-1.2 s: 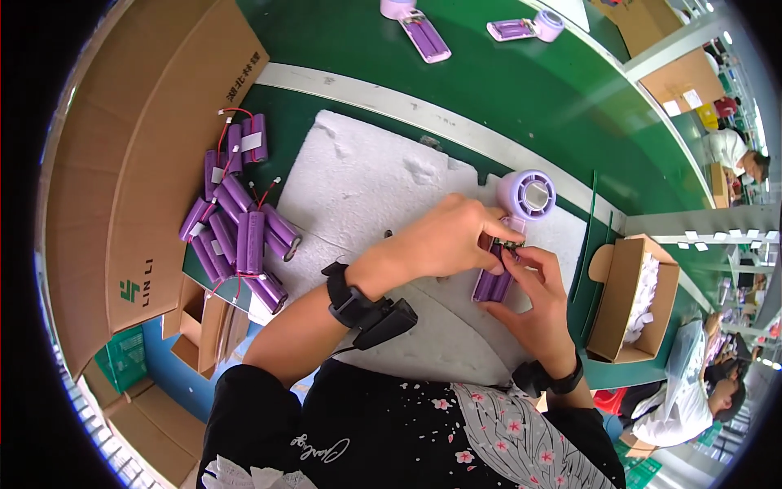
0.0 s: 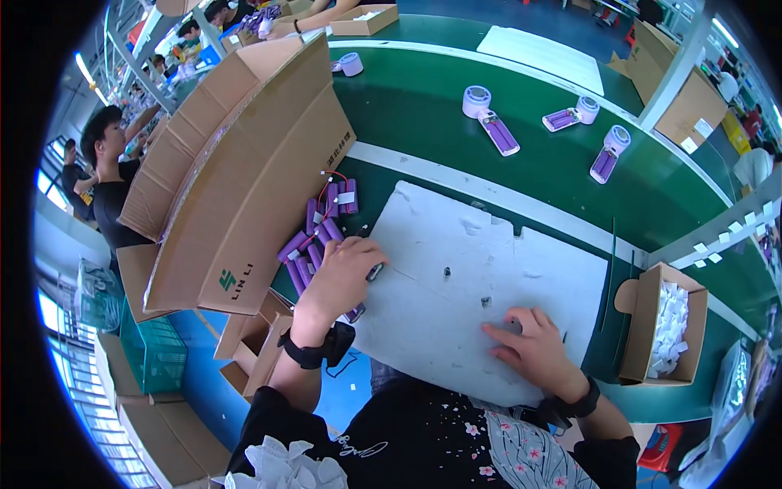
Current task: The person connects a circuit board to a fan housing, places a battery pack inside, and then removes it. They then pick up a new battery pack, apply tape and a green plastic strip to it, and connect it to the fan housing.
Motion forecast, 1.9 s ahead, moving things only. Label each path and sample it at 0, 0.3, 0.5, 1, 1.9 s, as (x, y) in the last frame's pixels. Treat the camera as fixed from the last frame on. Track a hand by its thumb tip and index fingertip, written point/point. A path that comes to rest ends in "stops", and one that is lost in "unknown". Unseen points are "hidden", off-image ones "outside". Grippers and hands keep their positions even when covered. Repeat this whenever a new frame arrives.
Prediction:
purple battery pack with red wire: (370, 268) (389, 227) (539, 292) (552, 291) (534, 288)
left hand: (365, 282)/(385, 260) (390, 259)/(403, 223) (500, 327)/(525, 281) (553, 297)/(561, 283) (553, 285)/(555, 269)
right hand: (498, 354)/(488, 330) (496, 348)/(494, 320) (542, 310)/(531, 275) (524, 309)/(570, 260) (525, 320)/(536, 307)

